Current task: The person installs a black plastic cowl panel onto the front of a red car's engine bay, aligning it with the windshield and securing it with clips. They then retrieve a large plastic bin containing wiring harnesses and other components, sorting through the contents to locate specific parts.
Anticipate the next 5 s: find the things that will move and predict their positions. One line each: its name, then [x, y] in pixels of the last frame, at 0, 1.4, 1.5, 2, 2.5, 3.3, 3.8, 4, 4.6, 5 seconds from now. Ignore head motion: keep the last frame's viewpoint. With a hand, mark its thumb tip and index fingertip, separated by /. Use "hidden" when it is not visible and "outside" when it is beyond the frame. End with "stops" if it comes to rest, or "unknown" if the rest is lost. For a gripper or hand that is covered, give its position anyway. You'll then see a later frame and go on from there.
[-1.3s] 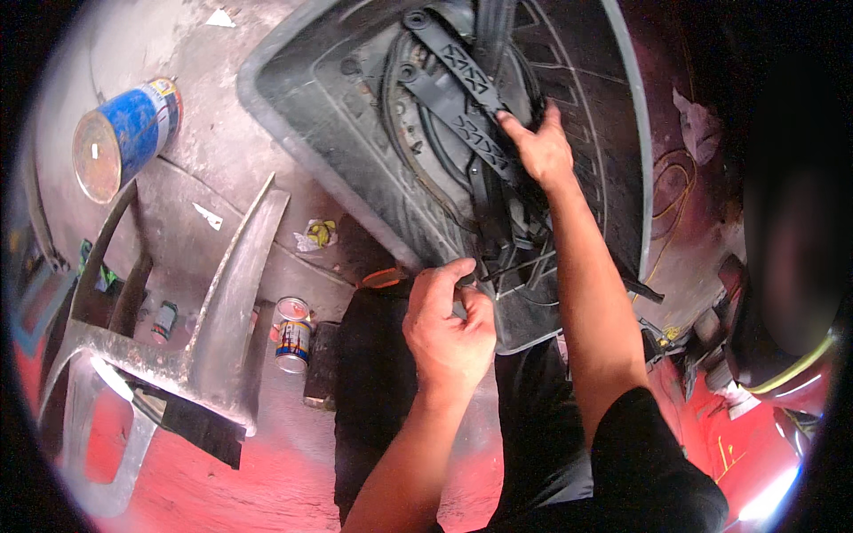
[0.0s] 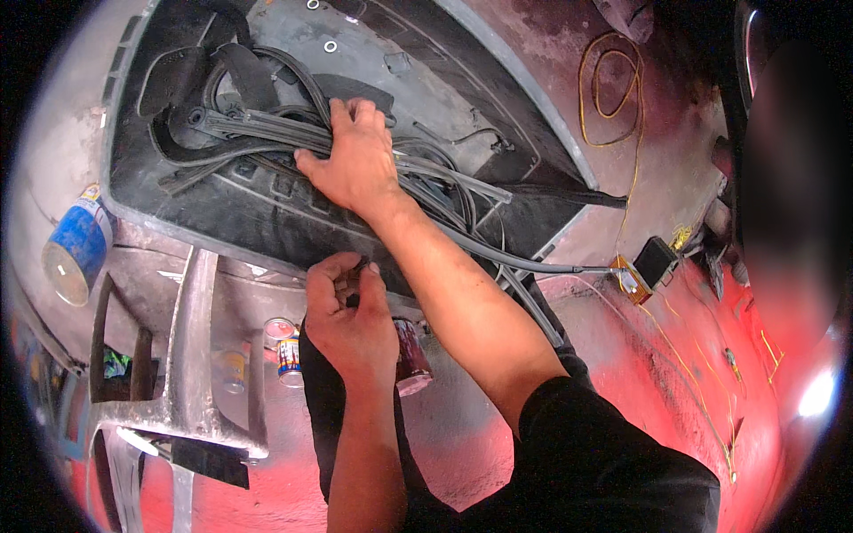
bundle of black wiper arms and rubber strips: [333, 149] [276, 139] [206, 209] hidden hidden hidden hidden hidden hidden hidden
small black plastic clip: [363, 264] [325, 260] [319, 260] [312, 271] [289, 265] outside hidden hidden hidden hidden
small black plastic clip: hidden hidden hidden [233, 98] [246, 87] hidden hidden hidden hidden hidden
left hand: [366, 267]/[354, 259] [324, 269]/[311, 253] [321, 269]/[308, 254] [313, 277]/[299, 264] [292, 270]/[276, 257] outside unknown
right hand: [307, 152]/[344, 97] [310, 44]/outside [255, 101]/[208, 76] [231, 108]/[245, 91] [246, 94]/[253, 85] unknown

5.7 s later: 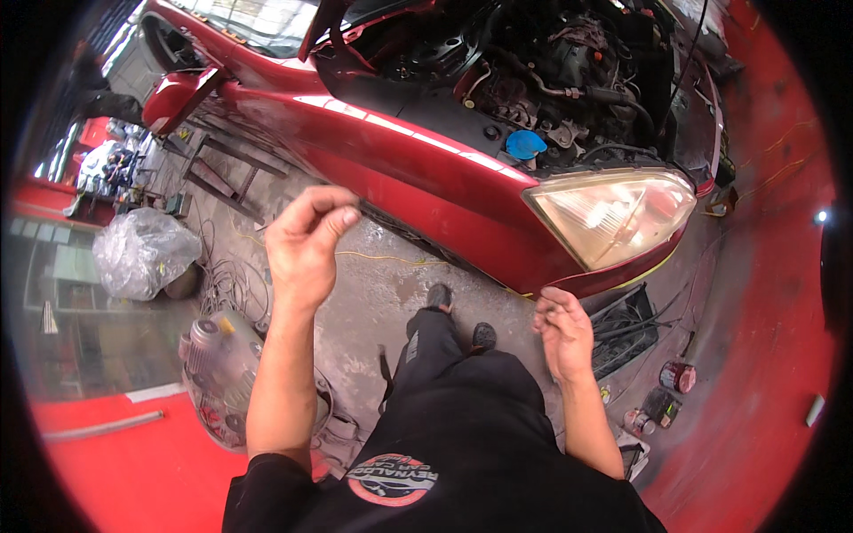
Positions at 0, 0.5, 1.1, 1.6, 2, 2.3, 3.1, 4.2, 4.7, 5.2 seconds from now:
left hand: [354, 216]/[353, 204] [422, 86]/[424, 81] [432, 105]/[434, 101] [423, 102]/[426, 99] [422, 103]/[426, 100] [421, 99]/[420, 94] [426, 107]/[420, 98] [415, 104]/[416, 94] [429, 97]/[429, 86] [425, 107]/[425, 98]
right hand: [551, 312]/[546, 291] [474, 122]/[495, 111] [463, 121]/[474, 118] [460, 120]/[472, 117] [459, 120]/[465, 124] [457, 120]/[464, 123] [458, 119]/[463, 122] [449, 105]/[453, 107] [460, 95]/[461, 93] [471, 89]/[469, 88]

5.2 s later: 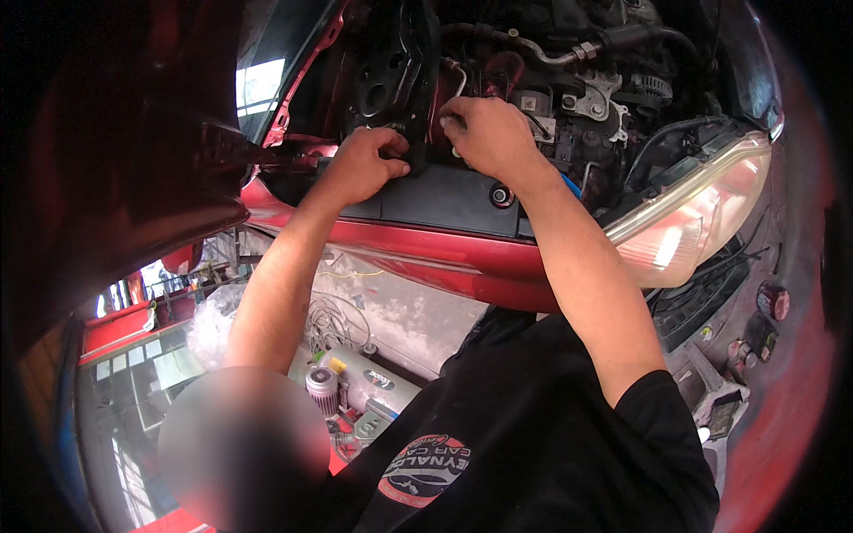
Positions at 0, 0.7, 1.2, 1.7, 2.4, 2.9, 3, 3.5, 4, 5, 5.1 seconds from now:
bundle of black wiper arms and rubber strips: [696, 293] [696, 293] [696, 293] [696, 293] [696, 293] [688, 270] [689, 269] [682, 267] [699, 282] [692, 288] [692, 288]
left hand: [406, 168]/[402, 151] [385, 161]/[387, 150] [362, 148]/[369, 131] [362, 120]/[369, 99] [672, 342]/[684, 337] [681, 296]/[686, 293] [678, 293]/[682, 289] [695, 258]/[684, 231] [695, 296]/[695, 268] [674, 310]/[680, 294] [672, 301]/[678, 289]
right hand: [446, 122]/[446, 115] [391, 147]/[395, 131] [558, 273]/[558, 244] [640, 375]/[632, 369] [669, 365]/[666, 360] [662, 339]/[666, 334] [664, 335]/[668, 331] [663, 324]/[662, 322] [663, 329]/[664, 329] [679, 326]/[679, 326] [680, 325]/[681, 324]

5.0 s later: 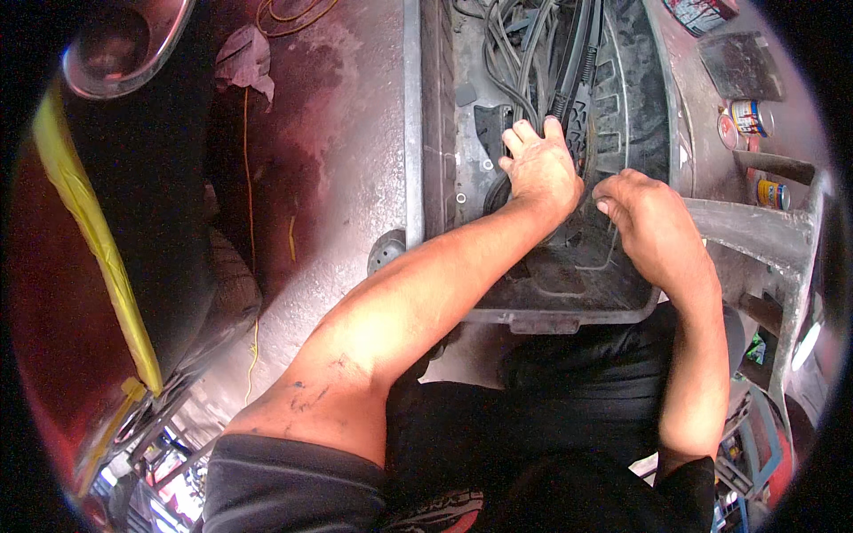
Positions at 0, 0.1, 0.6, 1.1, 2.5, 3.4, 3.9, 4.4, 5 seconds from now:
bundle of black wiper arms and rubber strips: [549, 87] [548, 88] [522, 142] [516, 147] [515, 96] [505, 116] [536, 93] stops
small dark fastener: hidden hidden hidden hidden [572, 144] [572, 144] [572, 144] [574, 147] [584, 168]
left hand: [568, 173]/[547, 129] [543, 161]/[530, 126] [481, 254]/[490, 250] [438, 203]/[437, 194] [515, 181]/[532, 166] [546, 162]/[568, 155] [544, 170]/[533, 166] [560, 155]/[560, 155] [574, 162]/[577, 164]
right hand: [606, 203]/[608, 198] [604, 195]/[606, 188] [644, 206]/[653, 189] [657, 208]/[660, 205] [690, 211]/[686, 196] [677, 185]/[671, 179] [701, 186]/[692, 177] [697, 186]/[690, 181] [695, 182]/[686, 171]

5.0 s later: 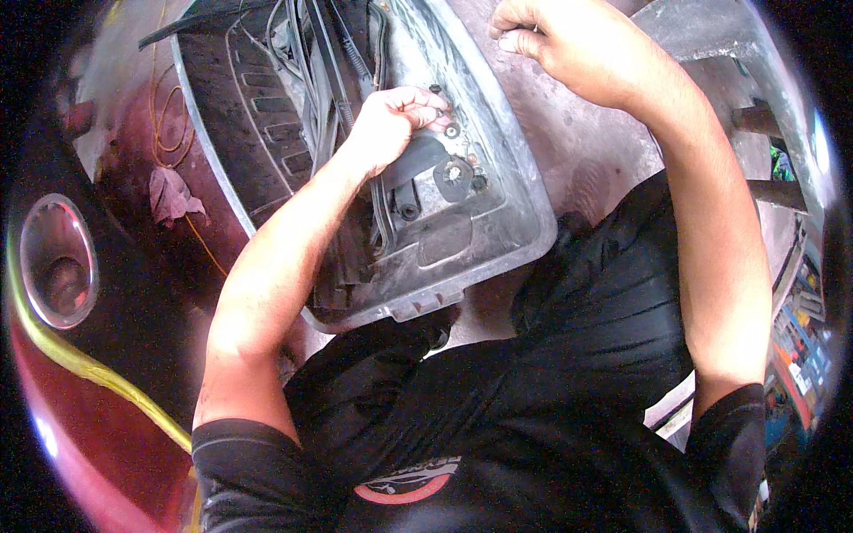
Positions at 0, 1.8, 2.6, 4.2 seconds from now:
bundle of black wiper arms and rubber strips: [333, 93] [344, 69] [338, 49] [380, 78]
left hand: [434, 110]/[443, 108] [288, 51]/[295, 84] [342, 31]/[304, 60] [293, 127]/[343, 44]
right hand: [525, 44]/[515, 41] [346, 76]/[407, 59] [351, 61]/[366, 27] [434, 7]/outside

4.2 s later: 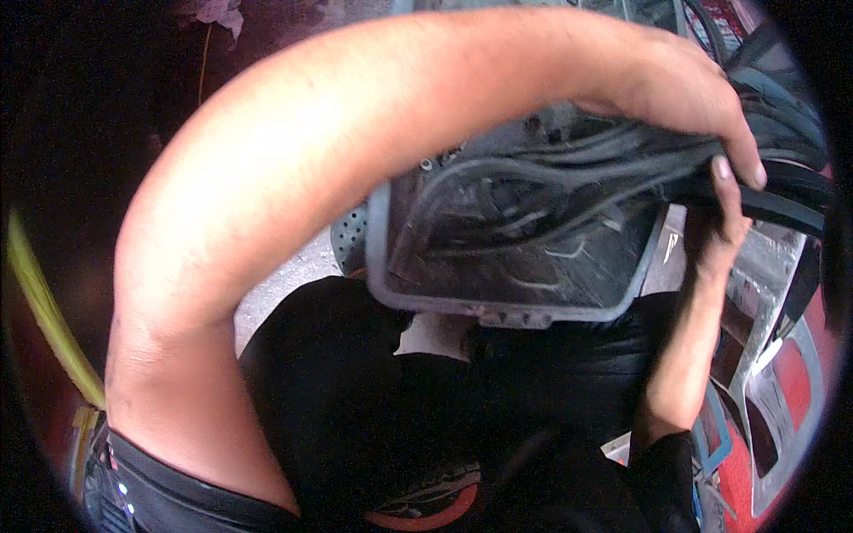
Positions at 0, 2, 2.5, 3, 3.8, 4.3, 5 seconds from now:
bundle of black wiper arms and rubber strips: [673, 153] hidden hidden [598, 131] [645, 136] [550, 121] [520, 88]

